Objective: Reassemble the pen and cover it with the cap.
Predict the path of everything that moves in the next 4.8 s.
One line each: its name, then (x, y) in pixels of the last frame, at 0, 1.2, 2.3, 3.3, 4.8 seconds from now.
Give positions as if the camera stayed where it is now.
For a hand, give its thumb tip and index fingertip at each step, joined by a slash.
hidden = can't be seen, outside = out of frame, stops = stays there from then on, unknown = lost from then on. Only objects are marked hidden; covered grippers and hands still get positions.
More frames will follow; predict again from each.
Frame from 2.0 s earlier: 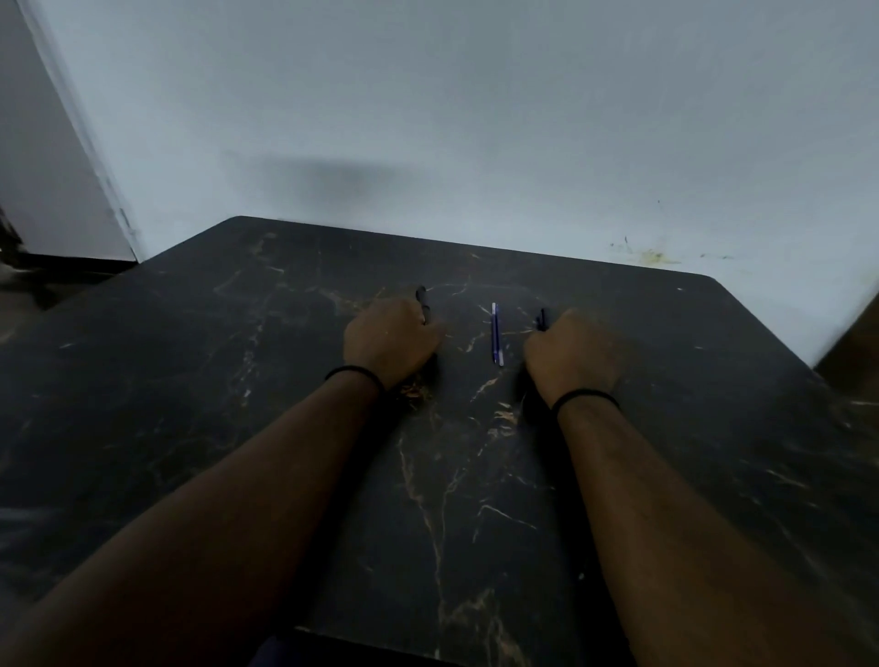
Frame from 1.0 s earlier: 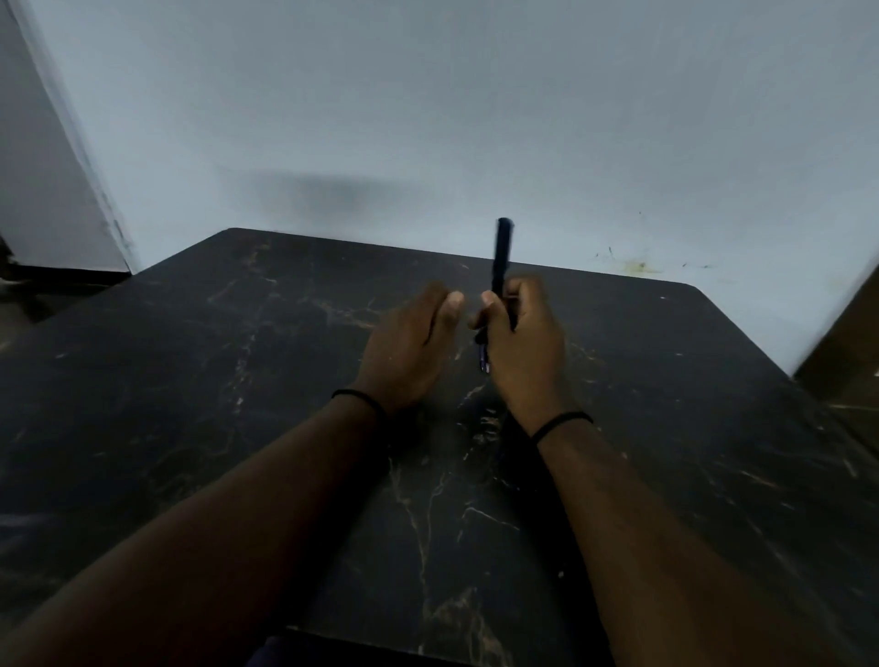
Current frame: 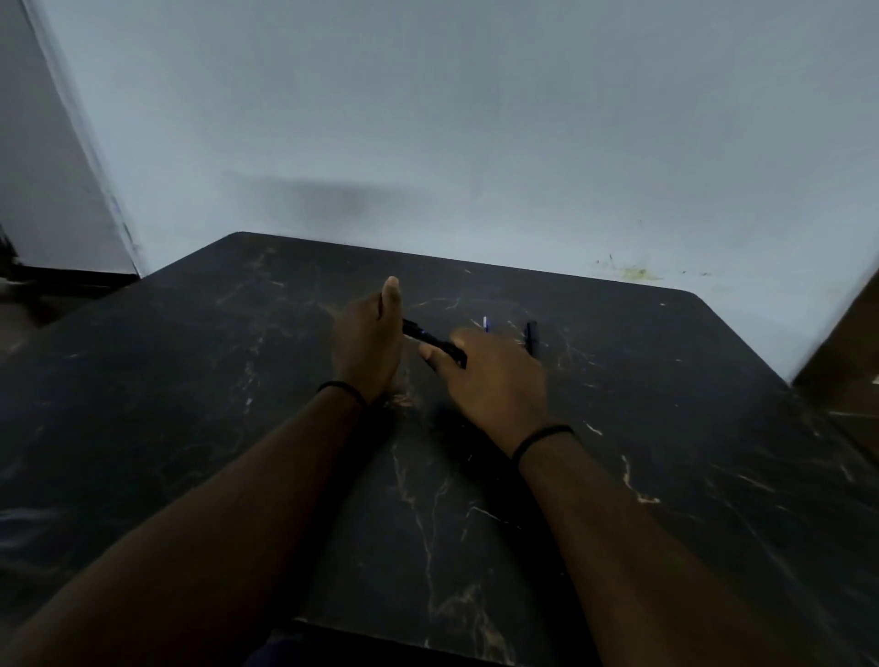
left hand: (391, 279)/(395, 328) (425, 299)/(451, 302) (422, 292)/(431, 304) (436, 297)/(440, 315) (423, 328)/(402, 357)
right hand: (423, 340)/(457, 367) (448, 328)/(429, 333) (428, 338)/(444, 324) (436, 322)/(441, 322) (472, 314)/(471, 321)

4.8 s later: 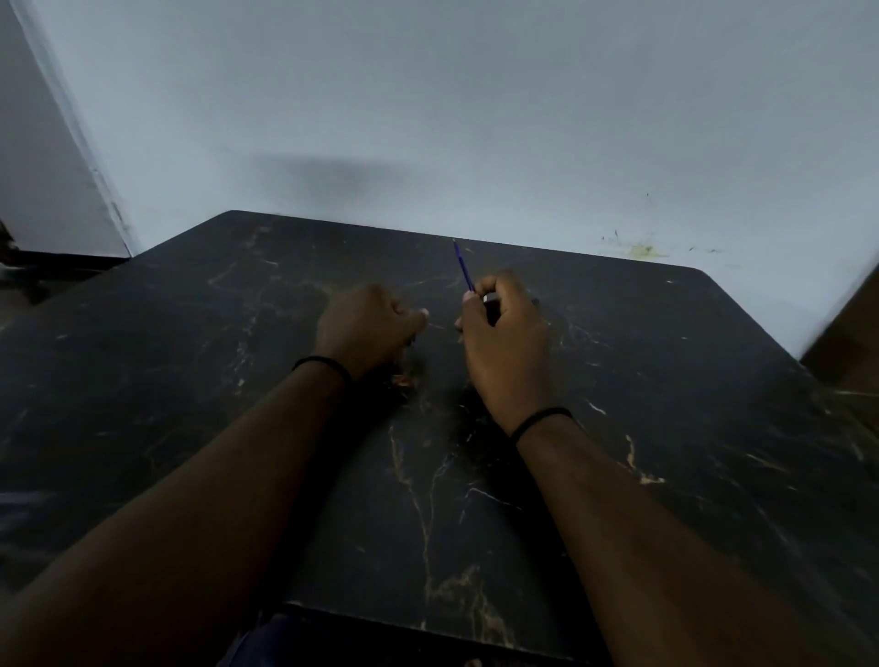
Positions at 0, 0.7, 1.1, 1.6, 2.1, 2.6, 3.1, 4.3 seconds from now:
black pen barrel: hidden (474, 327) (462, 314) (462, 306) (446, 295) (442, 293) (441, 292) (457, 304)
blue ink refill: (468, 279) (502, 264) (482, 266) (524, 246) (532, 265) (518, 256) (528, 258) (522, 289)
left hand: (422, 307)/(400, 336) (479, 320)/(465, 305) (466, 323)/(473, 318) (466, 322)/(456, 320) (453, 308)/(436, 317) (449, 302)/(437, 310) (447, 304)/(434, 311) (463, 319)/(450, 327)
right hand: (471, 291)/(470, 298) (496, 270)/(497, 270) (476, 272)/(478, 268) (522, 253)/(518, 255) (537, 261)/(539, 239) (509, 258)/(500, 280) (519, 258)/(512, 282) (524, 304)/(516, 291)

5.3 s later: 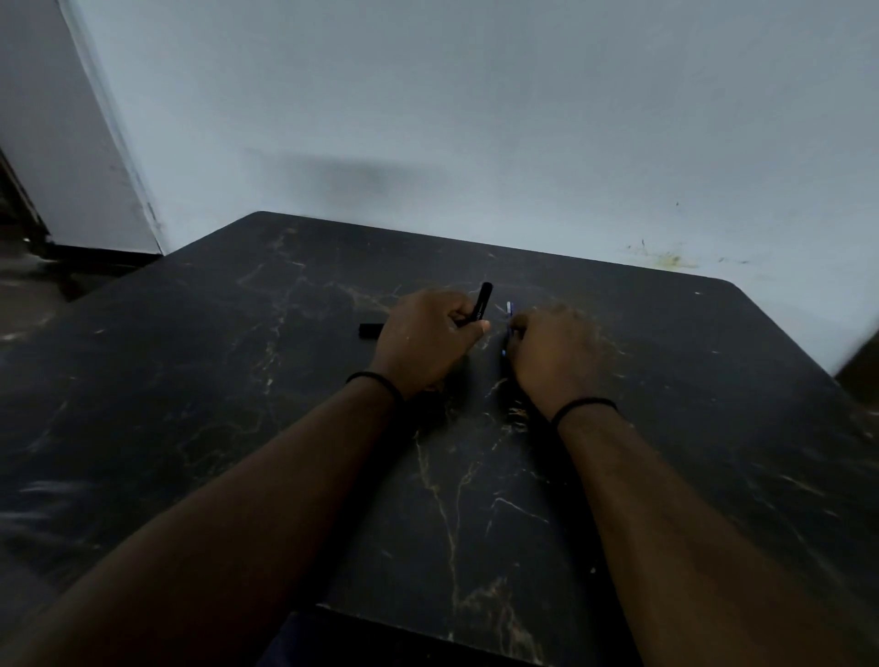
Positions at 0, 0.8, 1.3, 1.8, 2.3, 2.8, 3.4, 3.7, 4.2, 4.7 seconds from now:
black pen barrel: (479, 307) (472, 297) (461, 292) (459, 299) (463, 301) (464, 306) (454, 299) (451, 298) (456, 304) (471, 302)
blue ink refill: (510, 319) (483, 329) (524, 277) (560, 268) (546, 263) (555, 263) (533, 272) (536, 279) (545, 278) (514, 284)
left hand: (485, 321)/(470, 330) (476, 310)/(466, 318) (470, 301)/(458, 313) (464, 310)/(452, 315) (463, 308)/(465, 297) (459, 310)/(459, 315) (452, 305)/(455, 302) (450, 304)/(453, 300) (458, 307)/(464, 296) (470, 309)/(474, 297)
right hand: (514, 326)/(511, 321) (493, 326)/(497, 334) (533, 287)/(538, 296) (546, 279)/(547, 280) (531, 271)/(547, 258) (541, 264)/(553, 263) (531, 282)/(517, 257) (534, 269)/(508, 279) (547, 267)/(516, 276) (508, 274)/(501, 274)

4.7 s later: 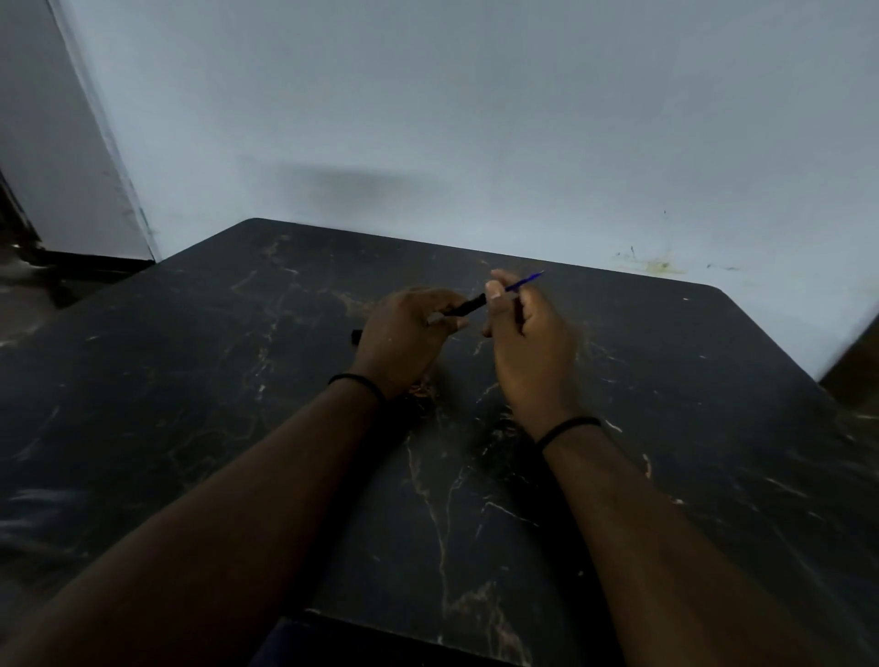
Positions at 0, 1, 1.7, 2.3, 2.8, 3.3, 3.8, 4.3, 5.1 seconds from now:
black pen barrel: (463, 308) (454, 297) (458, 299) (489, 304) (470, 293) (456, 291) (459, 294) (460, 306) (463, 309)
black pen grip with blue tip: (498, 369) (498, 369) (498, 369) (498, 369) (498, 369) (491, 364) (482, 315) (554, 264) (560, 267)
blue ink refill: (504, 290) (477, 269) (481, 270) (508, 273) (483, 260) (470, 256) (481, 264) (496, 291) (502, 296)
black capped pen: hidden (531, 327) (511, 322) (526, 326) (530, 327) (523, 328) stops
left hand: (461, 315)/(465, 303) (452, 310)/(451, 310) (457, 313)/(458, 303) (490, 317)/(489, 325) (474, 303)/(478, 309) (458, 302)/(459, 305) (460, 306)/(458, 307) (456, 311)/(456, 313) (458, 315)/(455, 320)
right hand: (498, 281)/(491, 281) (538, 344)/(544, 351) (508, 333)/(519, 348) (531, 340)/(535, 352) (541, 333)/(546, 342) (482, 361)/(529, 375) (482, 315)/(501, 340) (564, 277)/(581, 265) (573, 278)/(593, 269)

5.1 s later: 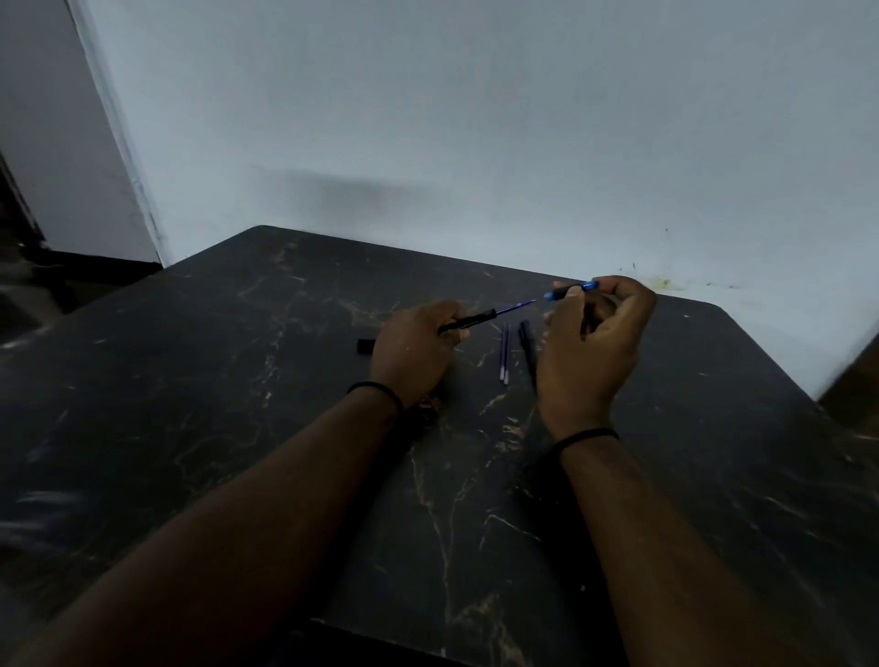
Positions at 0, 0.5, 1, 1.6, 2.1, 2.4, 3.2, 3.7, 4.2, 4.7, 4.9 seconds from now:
black pen barrel: (468, 322) (471, 325) (467, 329) (469, 329) (469, 328) (466, 328) (484, 340) (483, 335) (480, 335) (487, 327) (497, 335)
black pen grip with blue tip: (571, 290) (525, 307) (521, 319) (523, 323) (523, 321) (523, 326) (521, 311) (530, 308) (522, 306) (537, 306) (555, 307)
left hand: (463, 328)/(460, 332) (469, 330)/(468, 332) (464, 332)/(465, 337) (467, 334)/(469, 337) (467, 332)/(467, 335) (463, 333)/(465, 335) (481, 349)/(483, 361) (489, 345)/(482, 347) (486, 346)/(482, 345) (488, 331)/(479, 338) (510, 339)/(486, 343)
right hand: (577, 294)/(598, 286) (532, 304)/(534, 291) (525, 308)/(522, 314) (521, 305)/(524, 340) (517, 301)/(522, 332) (515, 309)/(513, 333) (516, 311)/(506, 304) (521, 303)/(512, 296) (521, 306)/(513, 301) (526, 304)/(522, 301) (553, 297)/(542, 300)

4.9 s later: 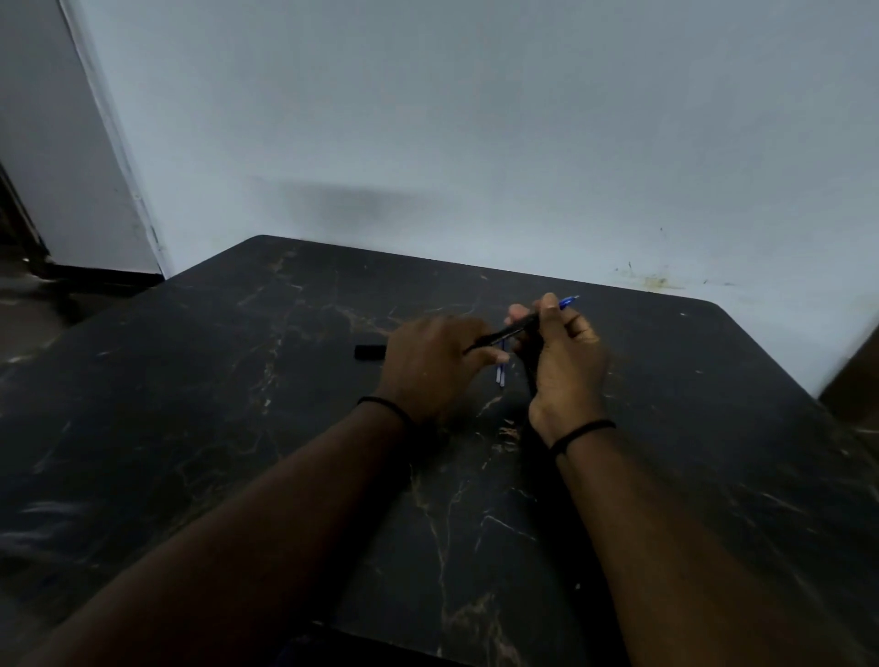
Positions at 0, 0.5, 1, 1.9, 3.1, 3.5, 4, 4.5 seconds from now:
black pen barrel: (492, 338) (541, 331) (508, 353) (490, 346) (531, 369) stops
black pen cap: (371, 353) (402, 339) (430, 326) (448, 333) (521, 339) (527, 339) stops
black pen grip with blue tip: (549, 309) (533, 303) (473, 338) hidden hidden hidden hidden hidden
left hand: (505, 342)/(482, 346) (410, 353)/(397, 353) (424, 331)/(430, 322) (431, 297)/(430, 347) (443, 305)/(445, 339) (444, 308)/(444, 342) stops
right hand: (546, 299)/(535, 302) (527, 321)/(525, 312) (487, 349)/(485, 346) (474, 346)/(471, 342) (538, 336)/(547, 367) (531, 349)/(551, 354) (552, 357)/(558, 367) (550, 343)/(561, 357)

